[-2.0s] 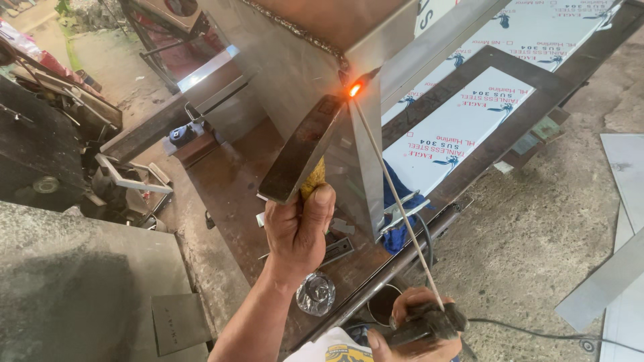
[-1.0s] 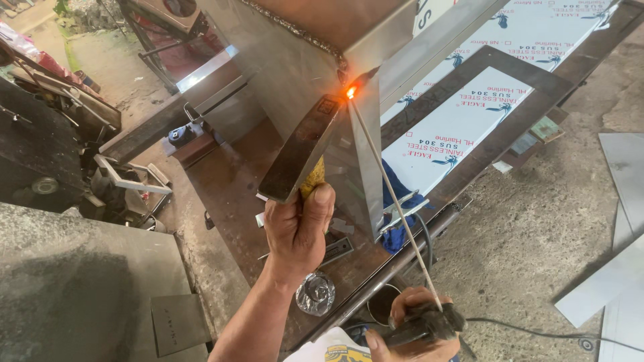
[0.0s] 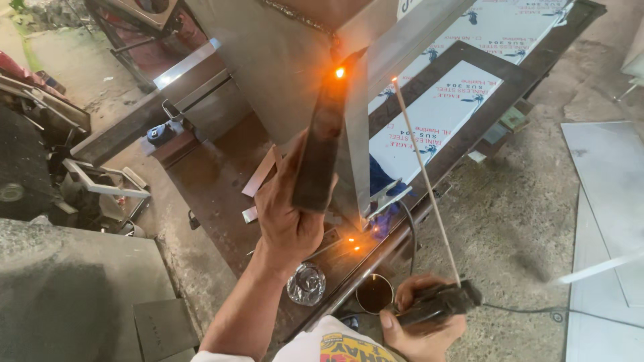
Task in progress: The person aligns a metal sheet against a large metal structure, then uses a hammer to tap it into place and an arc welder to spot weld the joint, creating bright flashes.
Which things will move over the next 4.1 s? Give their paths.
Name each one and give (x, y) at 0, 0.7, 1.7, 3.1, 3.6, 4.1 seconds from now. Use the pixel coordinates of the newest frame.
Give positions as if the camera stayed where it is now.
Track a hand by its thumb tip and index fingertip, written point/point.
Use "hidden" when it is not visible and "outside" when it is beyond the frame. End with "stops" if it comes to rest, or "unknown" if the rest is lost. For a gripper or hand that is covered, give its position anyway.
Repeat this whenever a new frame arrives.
yellow-handled hammer: (316, 166) (312, 179) (331, 171) (223, 225) (308, 154) (301, 149)
black electrode holder with welding rod: (441, 305) (448, 330) (439, 318) (444, 333) (440, 329) (440, 328)
left hand: (326, 176)/(308, 137) (340, 179)/(329, 175) (328, 195)/(310, 154) (324, 154)/(318, 146) (313, 160)/(308, 147) (309, 154)/(308, 138)
right hand: (383, 313)/(418, 279) (390, 332)/(428, 305) (390, 315)/(425, 300) (393, 322)/(438, 308) (386, 321)/(433, 302) (386, 320)/(431, 303)

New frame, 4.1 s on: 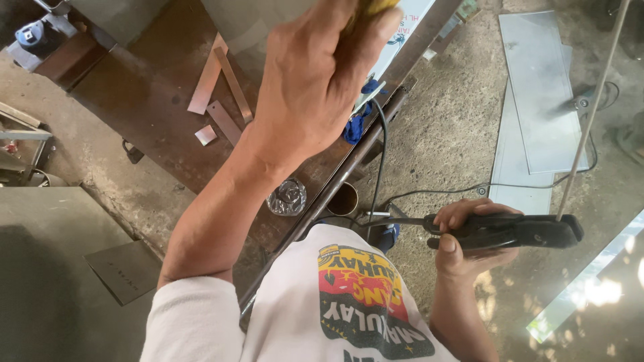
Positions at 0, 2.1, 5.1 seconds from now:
yellow-handled hammer: (367, 12) (209, 73) hidden
black electrode holder with welding rod: (508, 231) (468, 278) (537, 222)
left hand: (385, 20)/outside (400, 35)/(357, 7) unknown
right hand: (446, 236)/(483, 208) (411, 267)/(446, 256) (485, 240)/(503, 210)

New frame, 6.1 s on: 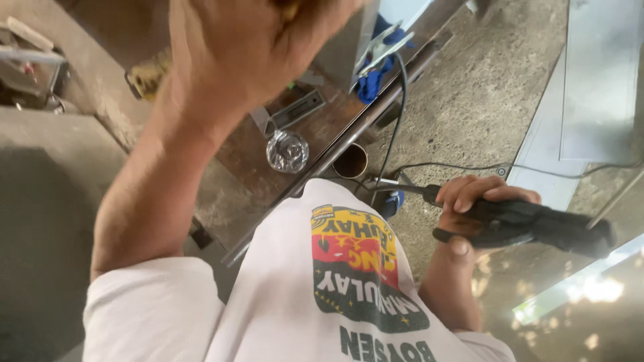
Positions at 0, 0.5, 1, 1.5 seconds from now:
yellow-handled hammer: (151, 75) (219, 144) (247, 150) (240, 159)
black electrode holder with welding rod: (523, 223) (294, 116) (298, 119) (291, 116)
left hand: (321, 26)/(298, 17) (227, 144)/(226, 149) (255, 149)/(245, 152) (271, 148)/(262, 146)
right hand: (455, 235)/(498, 194) (306, 133)/(302, 105) (310, 127)/(299, 106) (298, 129)/(289, 103)

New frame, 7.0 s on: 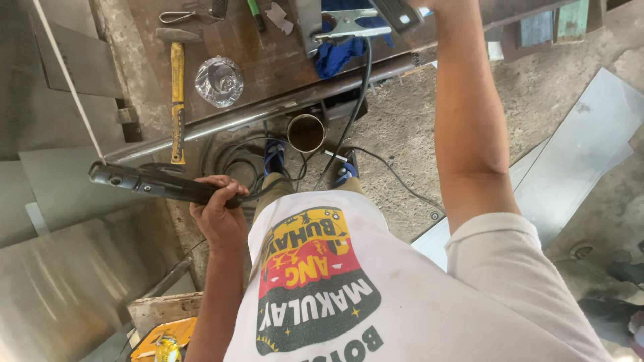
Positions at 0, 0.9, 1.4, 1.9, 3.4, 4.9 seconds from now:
black electrode holder with welding rod: (161, 185) (153, 186) (160, 181) (162, 179) (251, 303) (376, 256)
metal try square: (396, 12) (473, 3) (472, 17) (472, 33) (297, 93) hidden
left hand: (232, 186)/(221, 183) (225, 186)/(214, 184) (227, 188)/(217, 185) (229, 188)/(218, 184) (241, 159)/(235, 134) unknown
right hand: (393, 11)/outside outside unknown

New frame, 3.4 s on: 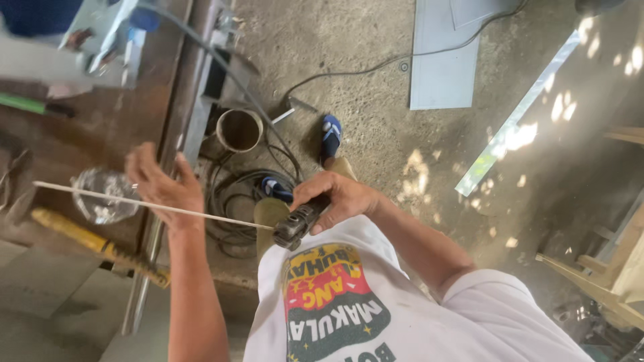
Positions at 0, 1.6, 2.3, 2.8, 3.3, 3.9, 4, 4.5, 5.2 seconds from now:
black electrode holder with welding rod: (302, 221) (364, 96) (351, 89) (358, 94) (358, 96) (354, 81) (353, 80) (346, 80) (342, 78)
right hand: (316, 237)/(295, 212) (355, 110)/(337, 106) (350, 106)/(331, 92) (356, 102)/(341, 93) (363, 95)/(346, 88) (351, 102)/(341, 84) (349, 101)/(337, 82) (345, 100)/(336, 80) (344, 100)/(333, 78)

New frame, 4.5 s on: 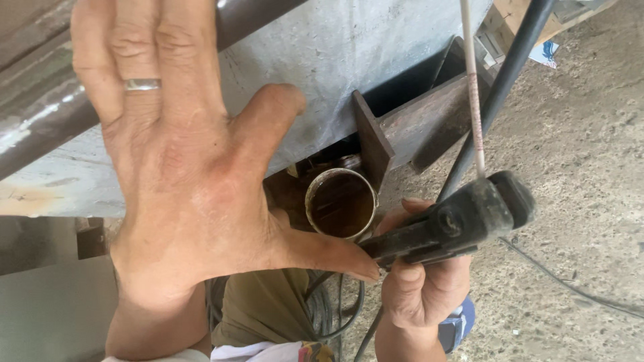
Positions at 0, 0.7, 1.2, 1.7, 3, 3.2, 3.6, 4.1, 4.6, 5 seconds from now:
black electrode holder with welding rod: (448, 226) (443, 214) (435, 224) (389, 219) (384, 204) (385, 207) (373, 215) (371, 215) (378, 220) (367, 209)
left hand: (358, 277)/(276, 98) (351, 243)/(269, 111) (326, 249)/(255, 95) (272, 205)/(227, 73) (273, 180)/(247, 128) (273, 184)/(246, 127) (281, 215)/(242, 147) (271, 231)/(238, 155) (278, 251)/(238, 164) (255, 237)/(217, 151)
right hand: (408, 267)/(423, 211) (406, 262)/(419, 201) (388, 259)/(409, 210) (349, 255)/(379, 204) (338, 234)/(374, 196) (338, 236)/(374, 197) (338, 238)/(399, 192) (341, 241)/(390, 198) (350, 245)/(406, 201) (334, 237)/(386, 192)

